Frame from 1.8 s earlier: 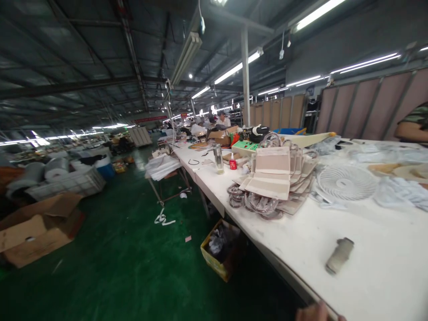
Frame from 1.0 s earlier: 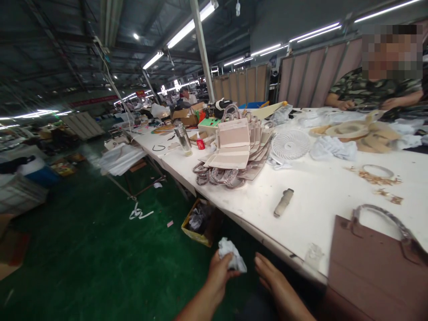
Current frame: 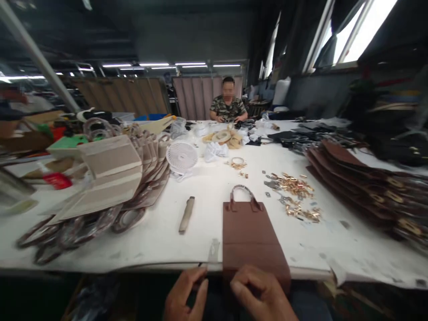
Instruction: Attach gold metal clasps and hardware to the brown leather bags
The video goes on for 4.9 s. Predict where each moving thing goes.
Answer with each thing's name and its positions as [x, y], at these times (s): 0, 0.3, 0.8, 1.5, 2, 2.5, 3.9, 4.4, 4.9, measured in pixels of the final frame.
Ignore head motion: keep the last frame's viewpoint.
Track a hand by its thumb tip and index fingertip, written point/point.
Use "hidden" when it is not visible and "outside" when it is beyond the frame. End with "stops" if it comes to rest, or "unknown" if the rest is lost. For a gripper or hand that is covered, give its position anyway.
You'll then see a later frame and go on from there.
brown leather bag with handle: [253, 245] [250, 238] [247, 237] [244, 234] [237, 236] [240, 246] [244, 248] stops
small gold clasp: hidden hidden [310, 211] [256, 211] [241, 205] [240, 205] [233, 208] [227, 209] [226, 208]
left hand: [201, 285]/[204, 272] [245, 251]/[248, 235] [253, 242]/[254, 227] [245, 239]/[247, 229] [226, 209]/[218, 194] [226, 210]/[227, 198] [223, 208]/[224, 210] [221, 209]/[222, 211] [220, 210]/[223, 212]
right hand: [230, 284]/[235, 300] [295, 239]/[290, 244] [314, 214]/[313, 211] [256, 212]/[256, 209] [242, 206]/[240, 208] [241, 206]/[241, 208] [233, 210]/[236, 213] [226, 210]/[229, 215] [225, 211]/[226, 207]

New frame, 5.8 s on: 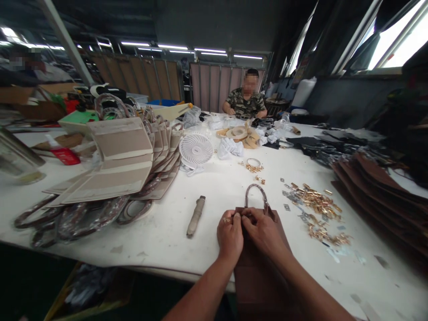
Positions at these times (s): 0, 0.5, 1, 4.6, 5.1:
brown leather bag with handle: [262, 264] [264, 264] [266, 264] [270, 258] [273, 263]

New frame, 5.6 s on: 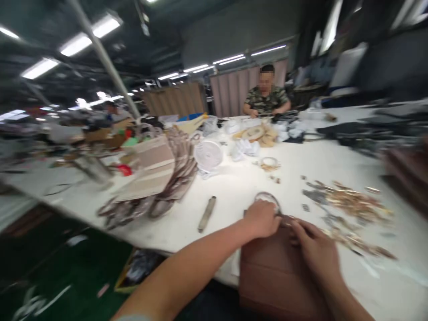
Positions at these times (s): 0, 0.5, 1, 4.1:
small gold clasp: hidden [252, 226] [252, 228] [256, 205]
left hand: [286, 223]/[279, 218] [287, 227]/[279, 221] [285, 228]/[284, 223] [292, 310]/[290, 262]

